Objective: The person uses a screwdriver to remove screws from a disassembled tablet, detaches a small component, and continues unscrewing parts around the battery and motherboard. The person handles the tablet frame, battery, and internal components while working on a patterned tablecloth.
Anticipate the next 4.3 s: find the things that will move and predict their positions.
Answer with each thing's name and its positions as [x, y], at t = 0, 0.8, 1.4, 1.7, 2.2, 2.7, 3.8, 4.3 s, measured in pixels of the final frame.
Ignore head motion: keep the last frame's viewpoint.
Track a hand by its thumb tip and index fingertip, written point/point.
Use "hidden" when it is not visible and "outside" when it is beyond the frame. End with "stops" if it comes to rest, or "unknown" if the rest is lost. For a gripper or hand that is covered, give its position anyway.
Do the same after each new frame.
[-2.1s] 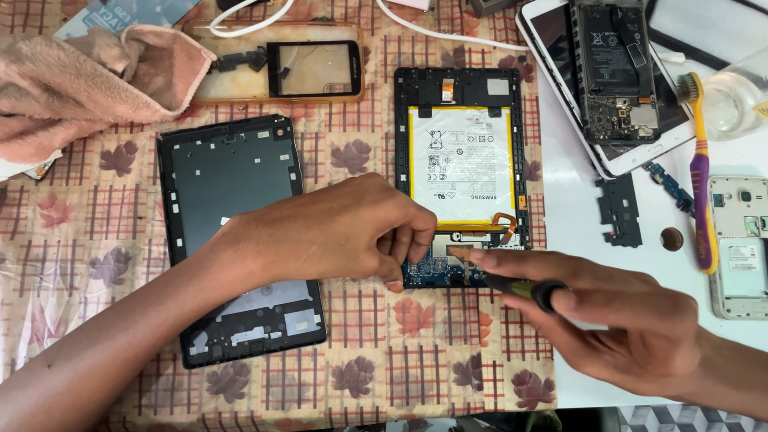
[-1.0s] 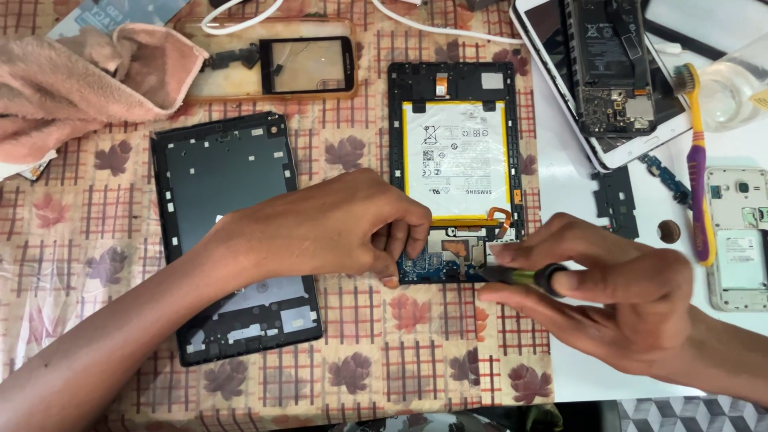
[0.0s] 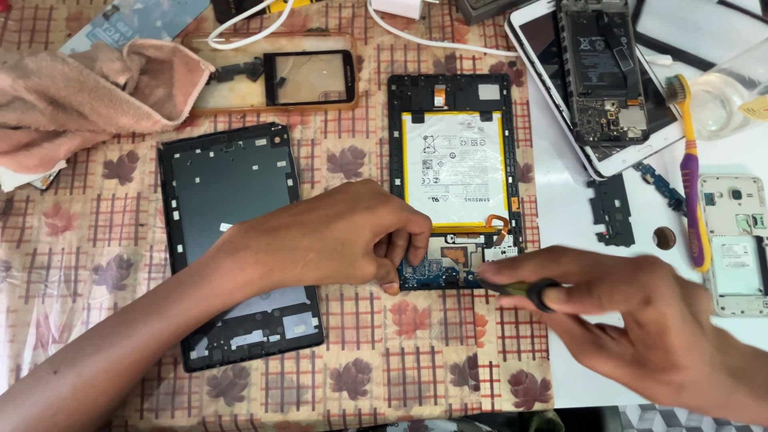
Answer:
green and black screwdriver: [516, 288] [527, 287] [534, 302] [544, 288] [656, 174] [470, 63] [651, 200] [624, 207]
opened tablet with yellow-edged battery: [455, 181] [456, 182] [458, 183] [461, 181] [460, 181] [458, 182] [518, 277] [477, 242]
left hand: [395, 266]/[404, 266] [399, 287]/[408, 274] [405, 300]/[400, 271] [425, 294]/[427, 238] [450, 308]/[470, 229] [447, 340]/[501, 270] [506, 401]/[500, 381] [451, 363]/[443, 319]
right hand: [536, 310]/[551, 273] [542, 317]/[556, 284] [533, 326]/[565, 290] [534, 327]/[567, 278] [620, 209]/[656, 132] [468, 78]/[470, 52] [609, 206]/[610, 221] [591, 215]/[611, 228]

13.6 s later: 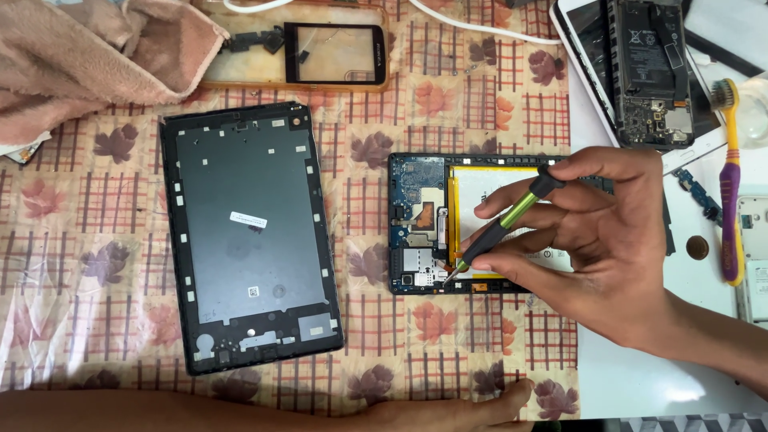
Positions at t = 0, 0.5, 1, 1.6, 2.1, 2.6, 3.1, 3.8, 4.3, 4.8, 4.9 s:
green and black screwdriver: [506, 223] [507, 233] [506, 255] [520, 243] [524, 240] [561, 247] [545, 256] [532, 272] [540, 267] stops
right hand: [501, 260]/[558, 175] [499, 268]/[563, 191] [494, 287]/[565, 217] [503, 283]/[582, 213] [509, 281]/[594, 213] [522, 281]/[626, 224] [516, 287]/[611, 219] [507, 302]/[570, 242] [517, 298]/[605, 238] [511, 291]/[600, 229] [510, 291]/[598, 230]

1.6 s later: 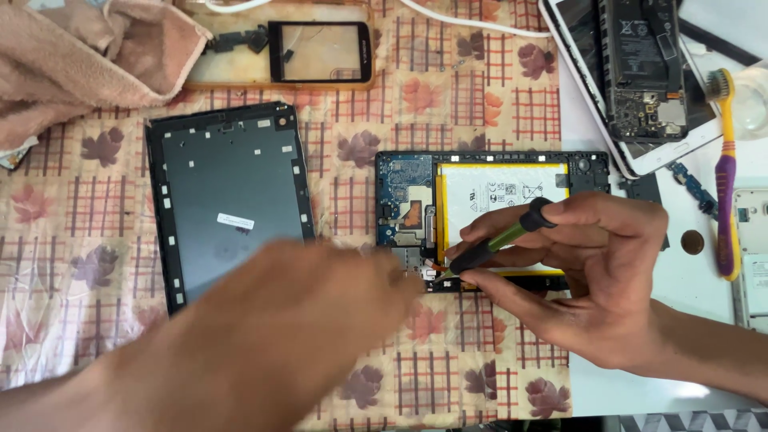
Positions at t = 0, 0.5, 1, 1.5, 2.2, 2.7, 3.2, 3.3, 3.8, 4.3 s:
green and black screwdriver: [497, 242] [501, 240] [539, 245] [521, 255] [513, 270] [518, 266] stops
left hand: [387, 298]/[376, 301] [434, 286]/[411, 286] [427, 272]/[408, 276] [429, 278]/[412, 279] [426, 274]/[409, 277] [426, 278]/[409, 277] stops
right hand: [482, 282]/[554, 212] [488, 280]/[566, 213] [504, 280]/[602, 223] [495, 286]/[583, 218] [490, 301]/[548, 240] [497, 297]/[579, 237] [490, 290]/[571, 228] [490, 290]/[570, 229] [502, 311]/[499, 271] [501, 307]/[496, 269]

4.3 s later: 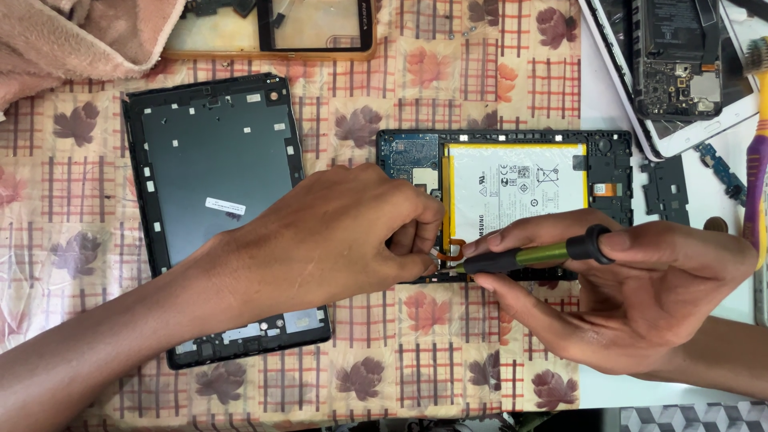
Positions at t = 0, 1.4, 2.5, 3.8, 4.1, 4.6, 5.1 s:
green and black screwdriver: [530, 256] [484, 287] [469, 289] [489, 290] [483, 270] [485, 310] [470, 282]
opened tablet with yellow-edged battery: [505, 205] [515, 212] [519, 219] [518, 216] stops
right hand: [508, 298]/[504, 258] [482, 319]/[519, 291] [492, 316]/[523, 287] [484, 326]/[551, 277] [471, 311]/[532, 258] [496, 323]/[520, 308] [464, 316]/[486, 283]

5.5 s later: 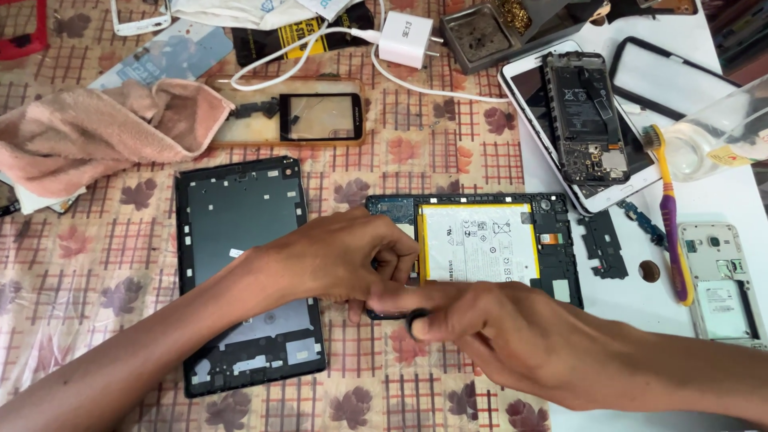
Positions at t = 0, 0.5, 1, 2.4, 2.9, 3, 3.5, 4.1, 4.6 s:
green and black screwdriver: [416, 322] [424, 296] [432, 298] [486, 76] [453, 54] [453, 53] [458, 52] [496, 171] [442, 247]
left hand: [391, 308]/[381, 294] [404, 303]/[384, 291] [400, 310]/[377, 299] [403, 311]/[384, 303] [400, 309]/[381, 301] [398, 309]/[380, 301] [398, 307]/[382, 300] [363, 271]/[348, 267] [369, 274]/[352, 270]
right hand: [450, 346]/[443, 320] [441, 329]/[444, 301] [439, 335]/[439, 295] [471, 100]/[542, 25] [451, 73]/[491, 11] [449, 75]/[493, 12] [450, 73]/outside [493, 198]/[542, 115] [445, 269]/[471, 200]

